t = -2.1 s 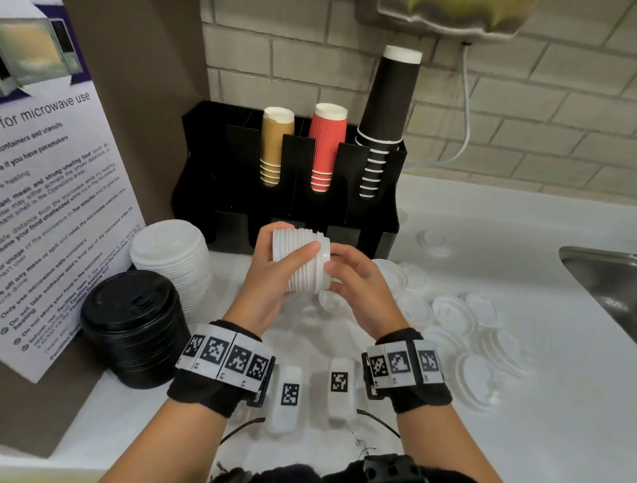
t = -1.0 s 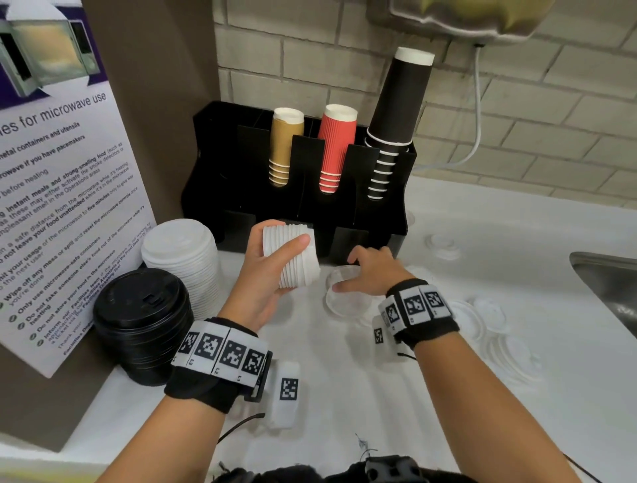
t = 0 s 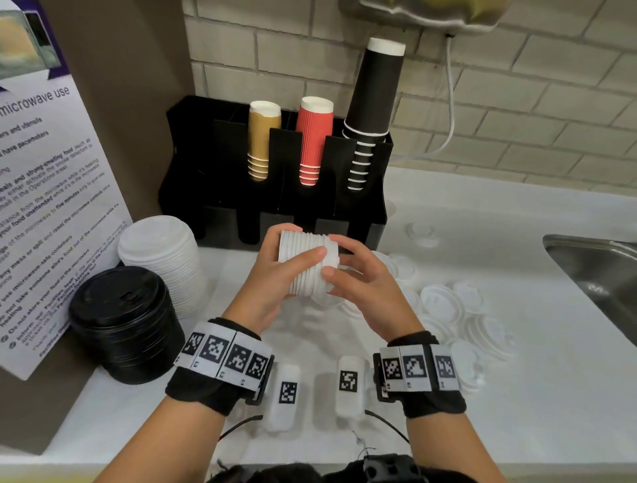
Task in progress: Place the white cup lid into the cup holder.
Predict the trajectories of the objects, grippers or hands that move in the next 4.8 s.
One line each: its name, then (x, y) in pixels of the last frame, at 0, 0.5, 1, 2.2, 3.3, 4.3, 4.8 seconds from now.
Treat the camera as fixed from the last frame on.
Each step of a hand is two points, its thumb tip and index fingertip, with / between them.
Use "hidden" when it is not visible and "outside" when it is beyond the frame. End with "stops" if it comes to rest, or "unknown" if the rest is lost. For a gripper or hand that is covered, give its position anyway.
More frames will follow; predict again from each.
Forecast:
stack of small white cup lids: (305, 264) (305, 267) (297, 310) (306, 303) stops
small white cup lid: (352, 307) (352, 307) hidden (322, 262) (307, 288) hidden hidden
small white cup lid: (383, 266) (383, 266) (383, 266) (383, 266) (383, 266) (315, 288) (311, 287)
left hand: (319, 249)/(304, 228) (331, 257)/(301, 232) (285, 281)/(290, 296) (309, 319)/(301, 277) (307, 310)/(309, 280) (310, 316)/(306, 277) (313, 316)/(304, 280)
right hand: (322, 268)/(327, 236) (316, 274)/(334, 251) (302, 293)/(299, 279) (346, 260)/(334, 262) (315, 306)/(321, 292) (327, 282)/(327, 268) (307, 285)/(309, 261)

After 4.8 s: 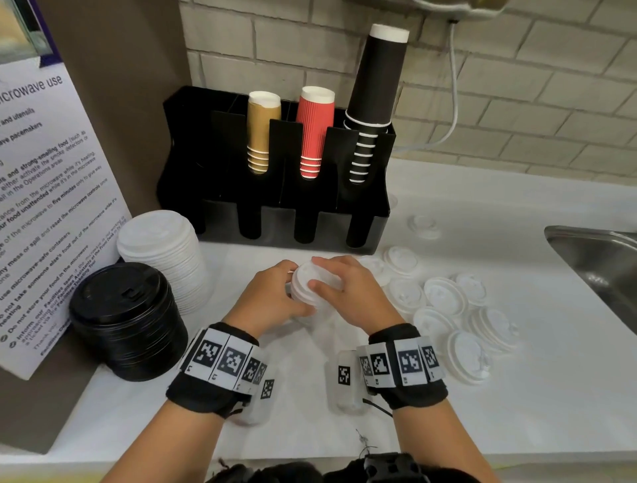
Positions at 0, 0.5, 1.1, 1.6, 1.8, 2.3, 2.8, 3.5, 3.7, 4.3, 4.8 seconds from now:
stack of small white cup lids: (311, 295) (317, 295) (317, 296) (317, 296) (318, 296) (321, 296) (326, 295) (330, 293) stops
small white cup lid: hidden hidden hidden (355, 296) (357, 296) (351, 265) (334, 281) (332, 280) hidden hidden hidden
small white cup lid: (373, 269) (373, 269) (373, 269) (373, 269) (373, 269) (373, 269) (373, 269) (373, 269) (376, 260) (368, 249) (346, 273)
left hand: (317, 310)/(307, 274) (323, 309)/(315, 276) (324, 308)/(315, 276) (323, 310)/(312, 275) (322, 309)/(312, 277) (325, 310)/(315, 278) (333, 310)/(322, 278) (338, 307)/(322, 256) (336, 305)/(322, 256) (336, 305)/(321, 256) (339, 305)/(328, 262)
right hand: (311, 279)/(312, 255) (323, 307)/(329, 263) (329, 310)/(331, 264) (365, 308)/(337, 277) (373, 299)/(339, 275) (349, 280)/(346, 243) (323, 297)/(323, 267) (339, 300)/(332, 275) (364, 270)/(370, 248) (366, 243)/(359, 225) (338, 283)/(346, 251)

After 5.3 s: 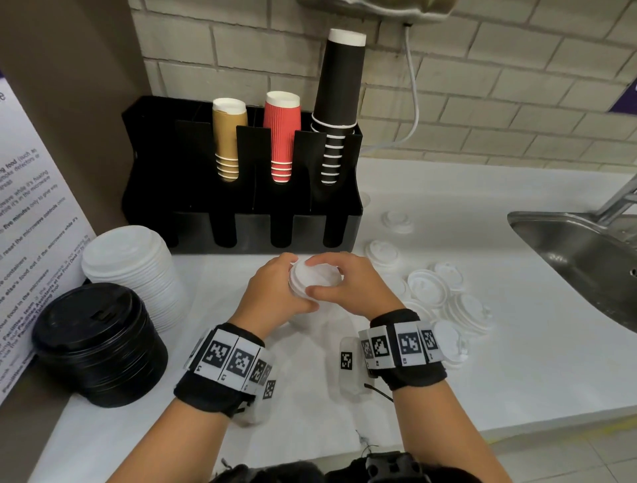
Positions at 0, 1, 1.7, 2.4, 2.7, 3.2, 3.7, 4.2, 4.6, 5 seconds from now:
small white cup lid: (393, 286) (369, 272) (318, 270) hidden hidden hidden hidden hidden hidden hidden
small white cup lid: (416, 312) (416, 312) (416, 312) (416, 312) (408, 316) (367, 276) (370, 259) (323, 276) stops
left hand: (318, 304)/(298, 258) (321, 305)/(310, 260) (324, 302)/(285, 228) (326, 302)/(319, 265) (328, 302)/(319, 264) (329, 304)/(321, 265) (328, 303)/(318, 262) (328, 303)/(315, 262) (330, 300)/(312, 266) (333, 294)/(326, 265)
right hand: (306, 290)/(306, 262) (363, 283)/(366, 255) (310, 290)/(305, 261) (391, 312)/(405, 283) (392, 329)/(414, 295) (343, 273)/(357, 255) (383, 236)/(382, 224) (329, 264)/(317, 255) (308, 267)/(307, 250) (303, 273)/(308, 258)

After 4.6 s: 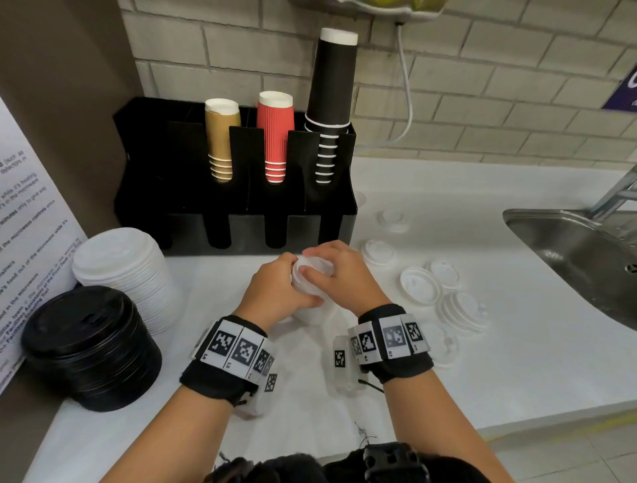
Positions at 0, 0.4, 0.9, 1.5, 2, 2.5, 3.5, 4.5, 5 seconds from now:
small white cup lid: (419, 286) (419, 286) (413, 282) (336, 264) (321, 272) (319, 271) hidden hidden hidden
small white cup lid: (440, 343) (440, 343) (440, 343) (440, 343) (440, 343) (440, 343) (406, 321) (329, 272) (318, 271)
left hand: (325, 300)/(307, 267) (328, 294)/(320, 265) (326, 293)/(316, 263) (328, 294)/(316, 263) (324, 295)/(311, 263) (335, 287)/(317, 266) (329, 293)/(317, 269) (330, 294)/(296, 242) (327, 296)/(302, 256)
right hand: (302, 267)/(302, 251) (298, 273)/(302, 258) (394, 294)/(396, 293) (347, 254)/(339, 240) (322, 258)/(311, 245) (323, 250)/(317, 248) (375, 313)/(392, 287) (318, 273)/(321, 249) (303, 280)/(305, 251)

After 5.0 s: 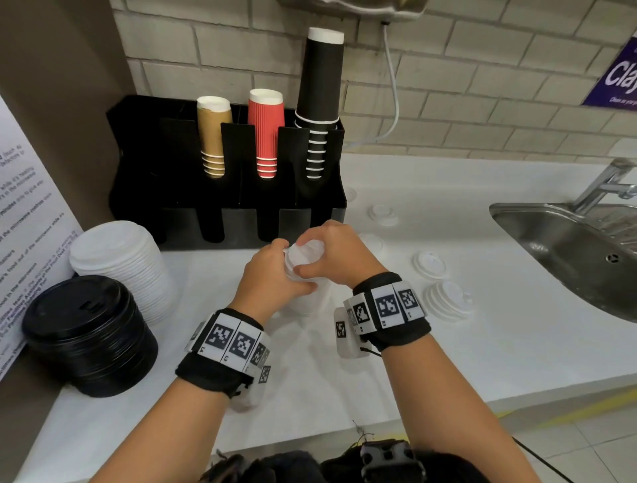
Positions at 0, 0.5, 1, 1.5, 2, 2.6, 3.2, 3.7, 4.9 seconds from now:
small white cup lid: (453, 298) (453, 298) (433, 287) (345, 237) (318, 253) (315, 257) hidden hidden hidden
small white cup lid: (441, 303) (441, 303) hidden hidden hidden hidden (408, 299) (320, 252) hidden
small white cup lid: (430, 265) (430, 265) (430, 265) (430, 265) (430, 265) (430, 265) (430, 265) (430, 265) (422, 251)
left hand: (318, 285)/(293, 247) (323, 283)/(311, 257) (320, 283)/(307, 254) (323, 284)/(308, 253) (322, 279)/(271, 208) (322, 284)/(312, 260) (322, 281)/(311, 254) (325, 283)/(305, 238) (322, 276)/(311, 246)
right hand: (294, 269)/(296, 242) (305, 266)/(313, 245) (426, 310)/(433, 283) (335, 253)/(337, 224) (311, 275)/(304, 242) (307, 275)/(298, 248) (400, 321)/(395, 290) (316, 260)/(313, 233) (393, 248)/(412, 234)

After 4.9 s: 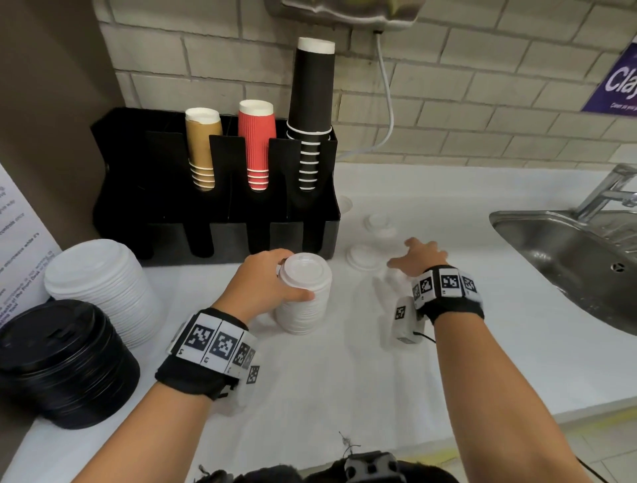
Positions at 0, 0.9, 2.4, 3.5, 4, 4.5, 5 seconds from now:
stack of small white cup lids: (303, 292) (316, 287) (325, 277) stops
small white cup lid: (418, 267) (379, 243) hidden hidden hidden hidden hidden
small white cup lid: (364, 257) (364, 257) (359, 252) (324, 252) hidden hidden hidden
small white cup lid: (379, 224) (379, 224) (379, 224) (379, 224) (376, 218) (374, 211) (371, 204)
left hand: (313, 294)/(302, 262) (329, 290)/(311, 260) (339, 279)/(322, 250) (340, 278)/(295, 219) (341, 272)/(323, 243) stops
right hand: (389, 262)/(409, 246) (368, 247)/(370, 229) (356, 266)/(351, 244) (321, 263)/(312, 233) (351, 209)/(353, 215) (339, 222)/(336, 220) (377, 198)/(376, 183)

